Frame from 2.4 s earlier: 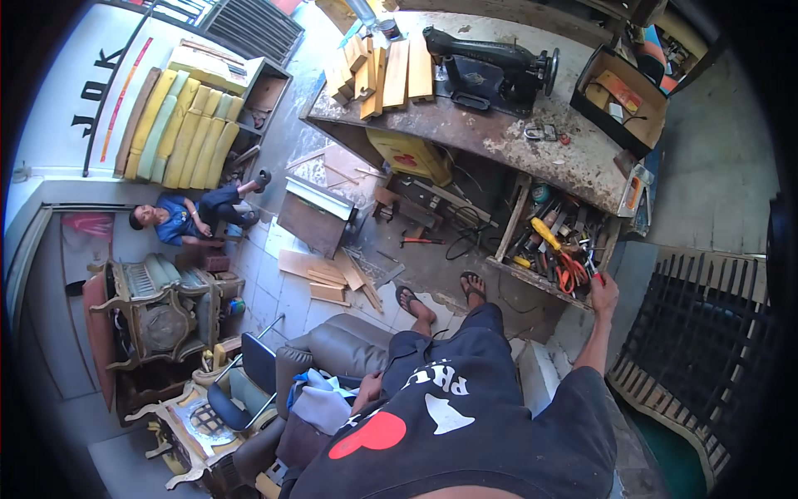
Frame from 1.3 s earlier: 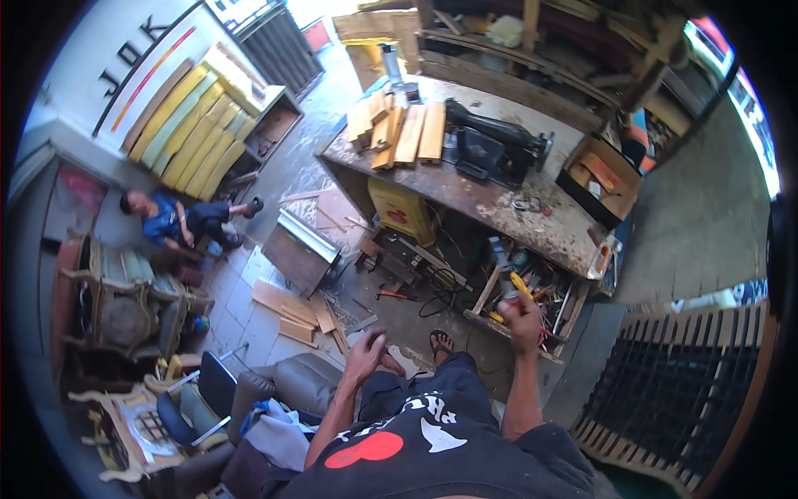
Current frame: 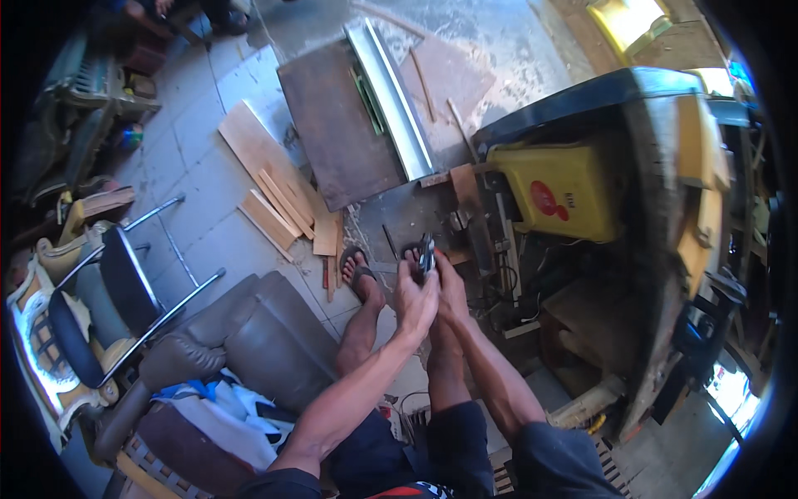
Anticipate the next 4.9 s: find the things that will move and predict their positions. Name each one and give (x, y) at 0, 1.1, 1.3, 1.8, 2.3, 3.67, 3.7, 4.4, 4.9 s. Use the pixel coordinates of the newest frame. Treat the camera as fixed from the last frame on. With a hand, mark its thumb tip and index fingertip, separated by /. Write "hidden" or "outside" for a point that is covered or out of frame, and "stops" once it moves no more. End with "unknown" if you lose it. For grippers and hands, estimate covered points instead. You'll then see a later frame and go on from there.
black metal C-clamp: (426, 256) (406, 171) (410, 167) (410, 167) (410, 168) (423, 159) stops
left hand: (429, 266)/(422, 263) (414, 185)/(406, 184) (417, 181)/(408, 182) (420, 183)/(408, 179) (418, 186)/(407, 177) (426, 177)/(421, 175) stops
right hand: (430, 271)/(432, 255) (410, 176)/(413, 167) (409, 172)/(412, 162) (411, 172)/(411, 160) (409, 172)/(409, 156) (422, 164)/(419, 158) stops

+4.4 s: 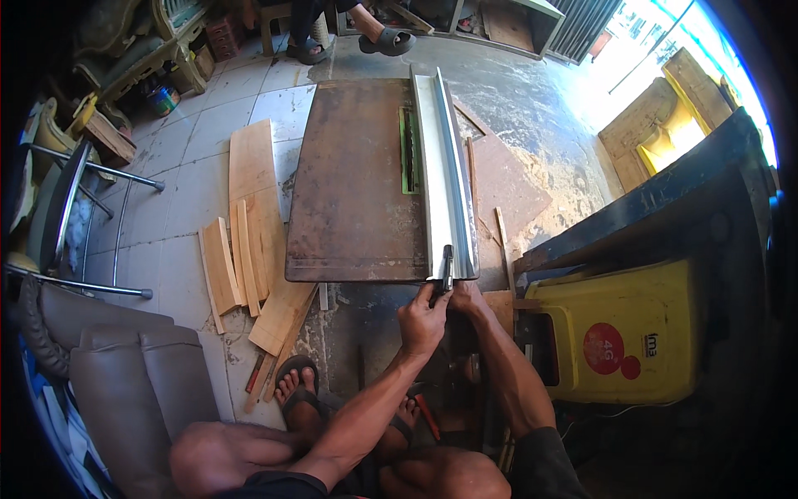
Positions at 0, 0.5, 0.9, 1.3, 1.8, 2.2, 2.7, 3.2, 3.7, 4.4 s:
left hand: (449, 288)/(440, 287) (453, 289)/(444, 287) (455, 288)/(444, 286) (452, 291)/(444, 286) (455, 289)/(444, 286) (453, 289)/(445, 284) (453, 288)/(444, 284) (455, 289)/(445, 283) (453, 296)/(444, 293) (447, 309)/(440, 310)

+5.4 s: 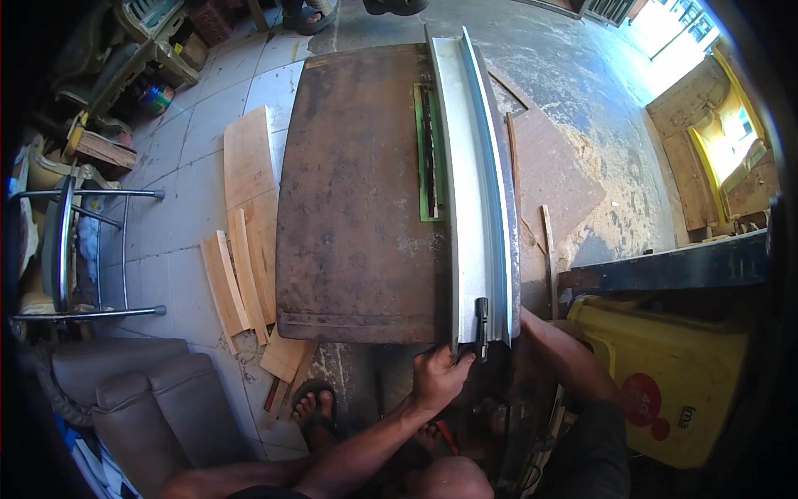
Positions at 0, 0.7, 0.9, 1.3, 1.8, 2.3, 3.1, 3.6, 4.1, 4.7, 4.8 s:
power tool with wooden guide: (519, 402) (519, 402) (519, 402) (519, 402) (519, 402) (519, 402) (519, 402) (519, 402) (519, 402) (527, 389) (520, 379)
left hand: (472, 353)/(466, 353) (476, 298)/(446, 240) (466, 298)/(446, 238) stops
right hand: (471, 327)/(461, 313) (474, 104)/(503, 91) (486, 109)/(488, 104) (493, 111)/(492, 108) (489, 111)/(487, 107) (486, 111)/(484, 106) (485, 111)/(484, 106) (488, 111)/(486, 106) (516, 142)/(516, 139) (539, 413)/(557, 394) (525, 403)/(551, 381)

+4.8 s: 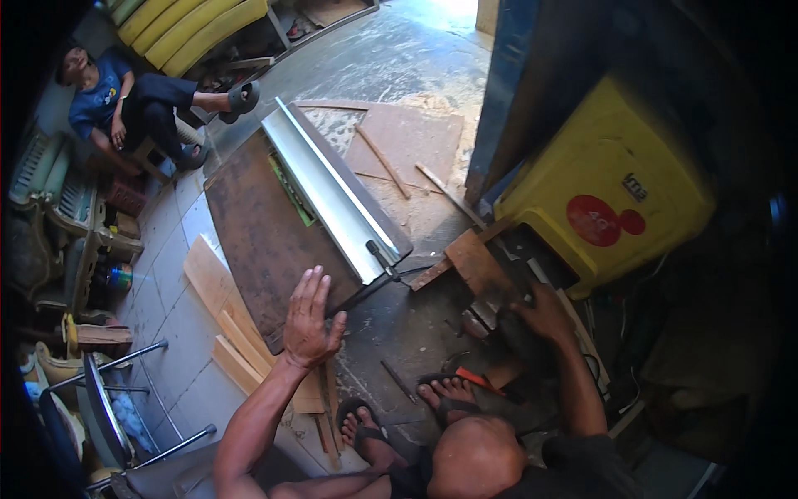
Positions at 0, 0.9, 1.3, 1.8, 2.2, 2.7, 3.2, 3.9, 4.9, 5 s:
black metal C-clamp: (382, 259) (382, 259) (382, 259) (401, 276) (414, 296) (413, 289) (418, 284) (414, 280) hidden hidden
power tool with wooden guide: (496, 294) (533, 329) (516, 322) stops
left hand: (344, 312)/(326, 275) (351, 304)/(333, 269) (385, 281)/(375, 250) (403, 285)/(382, 255) (411, 300)/(392, 270) (411, 295)/(391, 268) (412, 290)/(393, 268) stops
right hand: (513, 308)/(523, 276) (549, 345)/(552, 315) (434, 311)/(427, 296) (391, 271)/(377, 259) (398, 280)/(382, 271) (402, 284)/(387, 276) (407, 281)/(392, 275) (407, 277)/(393, 272) (411, 280)/(398, 277) (412, 280)/(399, 276)

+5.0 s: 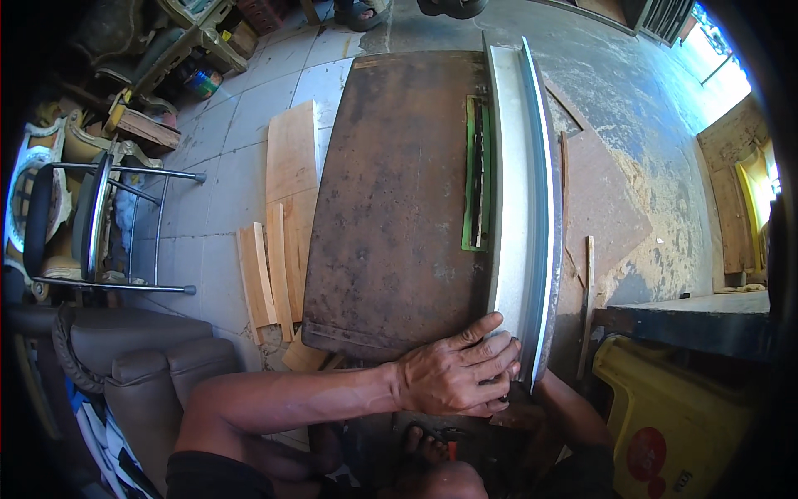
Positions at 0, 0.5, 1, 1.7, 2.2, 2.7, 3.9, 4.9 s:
short wide wooden plank: (256, 276) (256, 276) (256, 276) (256, 276) (256, 276) (260, 271) (264, 267) (282, 254)
left hand: (504, 403)/(503, 372) (502, 401)/(505, 369) (496, 401)/(502, 364) (506, 391)/(520, 353) (494, 396)/(510, 363) (302, 296)/(289, 288) (288, 289)/(264, 280) (288, 310)/(258, 256)
right hand: (492, 341)/(484, 326) (493, 341)/(486, 327) (519, 328)/(513, 315) (546, 187)/(557, 166) (574, 246)/(610, 216) (484, 427)/(491, 408) (410, 323)/(424, 309) (438, 423)/(439, 408)

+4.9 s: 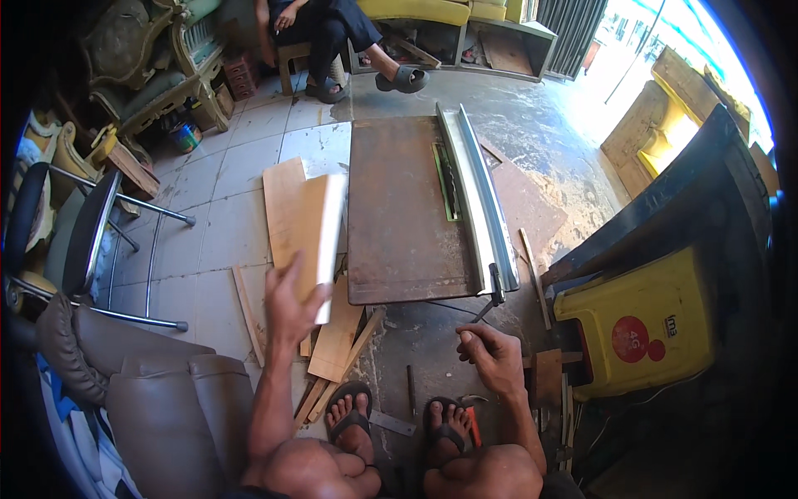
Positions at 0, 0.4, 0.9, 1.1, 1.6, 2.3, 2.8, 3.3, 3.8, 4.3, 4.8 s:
short wide wooden plank: (317, 247) (409, 236) (423, 308) (430, 311) (445, 304) (442, 293) (444, 276) (446, 273) (446, 267) (447, 262) (449, 256)
left hand: (325, 289)/(294, 252) (408, 279)/(392, 232) (416, 344)/(402, 309) (414, 308)/(410, 275) (432, 292)/(421, 252) (431, 280)/(419, 240) (431, 261)/(419, 225) (435, 256)/(422, 220) (436, 251)/(422, 216) (437, 246)/(421, 211) unknown
right hand: (465, 337)/(459, 333) (476, 348)/(471, 344) (431, 372)/(442, 337) (445, 372)/(452, 341) (454, 386)/(472, 345) (456, 370)/(470, 336) (466, 352)/(475, 334) (467, 349)/(463, 339) (470, 341)/(465, 333) (471, 335)/(465, 326) (473, 328)/(466, 319)

